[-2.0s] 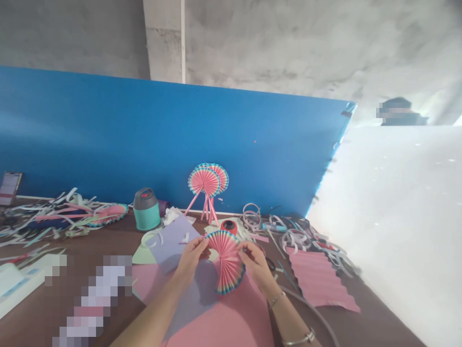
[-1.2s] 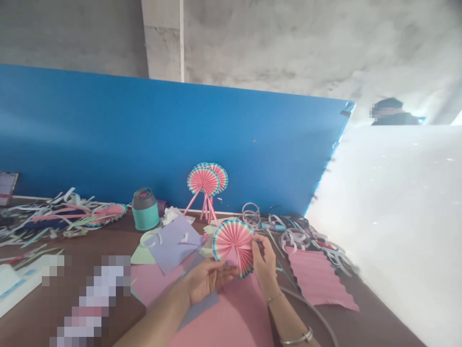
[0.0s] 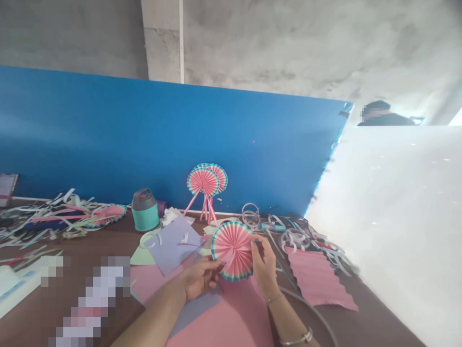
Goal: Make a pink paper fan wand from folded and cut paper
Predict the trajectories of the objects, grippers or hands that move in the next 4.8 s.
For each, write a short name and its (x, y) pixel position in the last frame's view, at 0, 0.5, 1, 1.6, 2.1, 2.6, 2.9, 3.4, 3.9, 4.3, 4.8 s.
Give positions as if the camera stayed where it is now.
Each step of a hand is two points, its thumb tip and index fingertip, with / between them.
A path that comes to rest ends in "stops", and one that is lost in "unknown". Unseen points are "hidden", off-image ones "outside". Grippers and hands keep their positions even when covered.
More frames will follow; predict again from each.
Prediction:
pleated pink paper fan with blue rim: (233, 251) (234, 250) (228, 240) (232, 241) (223, 243) (224, 248) (221, 243) (230, 250) stops
left hand: (224, 263)/(221, 261) (224, 263)/(222, 260) (218, 257)/(216, 254) (219, 261)/(217, 255) (214, 247)/(214, 245) (221, 260)/(221, 253) (218, 252)/(218, 248) (227, 261)/(226, 253) (222, 250)/(225, 251) (228, 254)/(229, 250) (226, 255)/(227, 251)
right hand: (254, 242)/(250, 239) (254, 242)/(251, 238) (251, 240)/(248, 232) (245, 243)/(241, 245) (237, 250)/(233, 244) (234, 253)/(235, 255) (229, 256)/(226, 250) (229, 252)/(230, 259) (227, 252)/(227, 259) (230, 251)/(234, 263) (230, 251)/(230, 260)

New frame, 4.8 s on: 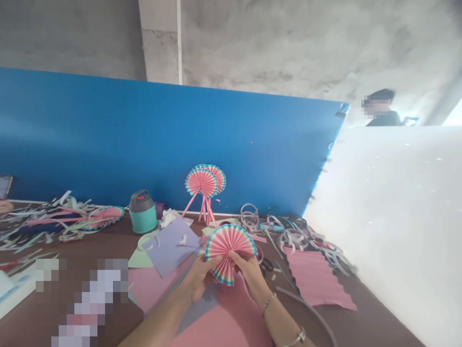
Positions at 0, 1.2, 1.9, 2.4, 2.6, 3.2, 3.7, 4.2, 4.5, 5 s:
pleated pink paper fan with blue rim: (230, 252) (216, 242) (214, 240) (212, 240) (212, 240) (211, 241) (214, 243) (216, 245) (216, 246) (226, 256)
left hand: (225, 256)/(226, 252) (215, 248)/(211, 242) (210, 245)/(206, 241) (208, 245)/(205, 242) (209, 245)/(206, 241) (211, 247)/(206, 238) (214, 250)/(210, 240) (216, 252)/(212, 242) (216, 251)/(212, 241) (221, 260)/(222, 253)
right hand: (229, 251)/(229, 260) (221, 264)/(224, 254) (233, 250)/(236, 241) (231, 250)/(231, 247) (227, 254)/(229, 250) (226, 256)/(227, 256) (233, 254)/(226, 256) (237, 251)/(230, 253) (236, 253)/(231, 251) (246, 242)/(247, 245)

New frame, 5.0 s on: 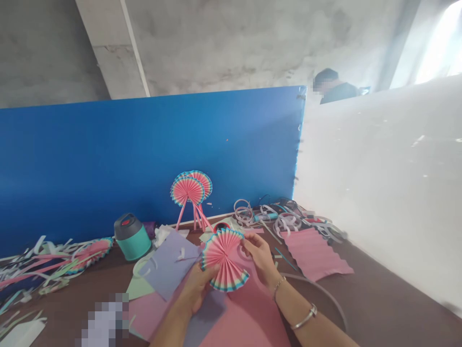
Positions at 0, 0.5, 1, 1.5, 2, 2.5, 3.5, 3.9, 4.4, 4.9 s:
pleated pink paper fan with blue rim: (225, 258) (233, 291) (223, 288) (227, 291) (225, 284) (225, 272) (225, 297) (220, 267) (226, 291) (219, 250)
left hand: (220, 265)/(222, 257) (202, 253)/(221, 248) (217, 260)/(215, 252) (220, 262)/(219, 254) (214, 258)/(211, 257) (210, 253)/(210, 250) (222, 266)/(219, 263) (205, 249)/(201, 256) (218, 263)/(219, 261) (203, 249)/(202, 251)
right hand: (241, 240)/(244, 241) (235, 253)/(236, 254) (236, 257)/(234, 256) (227, 258)/(232, 262) (231, 254)/(237, 260) (230, 252)/(230, 250) (222, 271)/(223, 258) (236, 241)/(232, 243) (223, 268)/(223, 263) (235, 243)/(230, 243)

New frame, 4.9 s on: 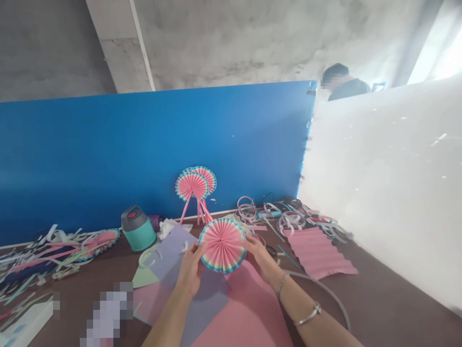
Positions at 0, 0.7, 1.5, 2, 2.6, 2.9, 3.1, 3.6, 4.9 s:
pleated pink paper fan with blue rim: (223, 245) (228, 254) stops
left hand: (207, 243)/(206, 246) (221, 251)/(217, 257) (225, 257)/(221, 259) (226, 259)/(224, 254) (223, 253)/(221, 251) (220, 250)/(218, 255) (216, 249)/(216, 257) (215, 249)/(213, 255) (218, 256)/(217, 255)
right hand: (240, 239)/(234, 238) (232, 251)/(231, 254) (232, 254)/(231, 258) stops

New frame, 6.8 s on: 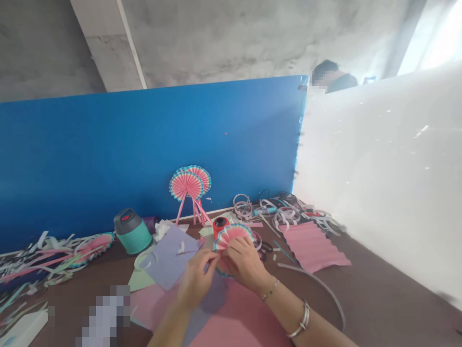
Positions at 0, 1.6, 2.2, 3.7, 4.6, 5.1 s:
pleated pink paper fan with blue rim: (232, 248) (229, 255) (224, 281) (208, 273) (167, 272) (167, 272)
flat pink paper sheet: (235, 315) (235, 315) (235, 315) (235, 315) (232, 317) (235, 305)
left hand: (217, 258)/(221, 260) (196, 242)/(203, 238) (218, 265)/(223, 255) (193, 255)/(197, 243) (236, 281)/(237, 261) (226, 269)/(231, 259)
right hand: (225, 254)/(225, 259) (238, 239)/(237, 234) (242, 243)/(234, 239) (239, 248)/(237, 251) outside/(232, 285) (252, 287)/(240, 288)

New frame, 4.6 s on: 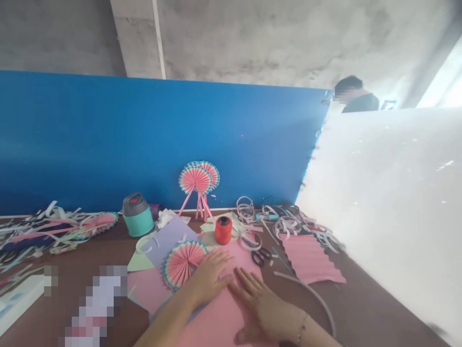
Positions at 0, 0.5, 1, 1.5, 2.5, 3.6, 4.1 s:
flat pink paper sheet: (224, 312) (227, 301) (262, 193) (220, 259) (229, 255) (216, 244) (215, 243)
left hand: (233, 279)/(236, 260) (224, 267)/(229, 257) unknown
right hand: outside/(228, 283) (249, 287)/(237, 286) (302, 223)/(287, 215) (243, 277)/(231, 266) (241, 297)/(234, 282) (245, 270)/(250, 278) (246, 272)/(249, 278)

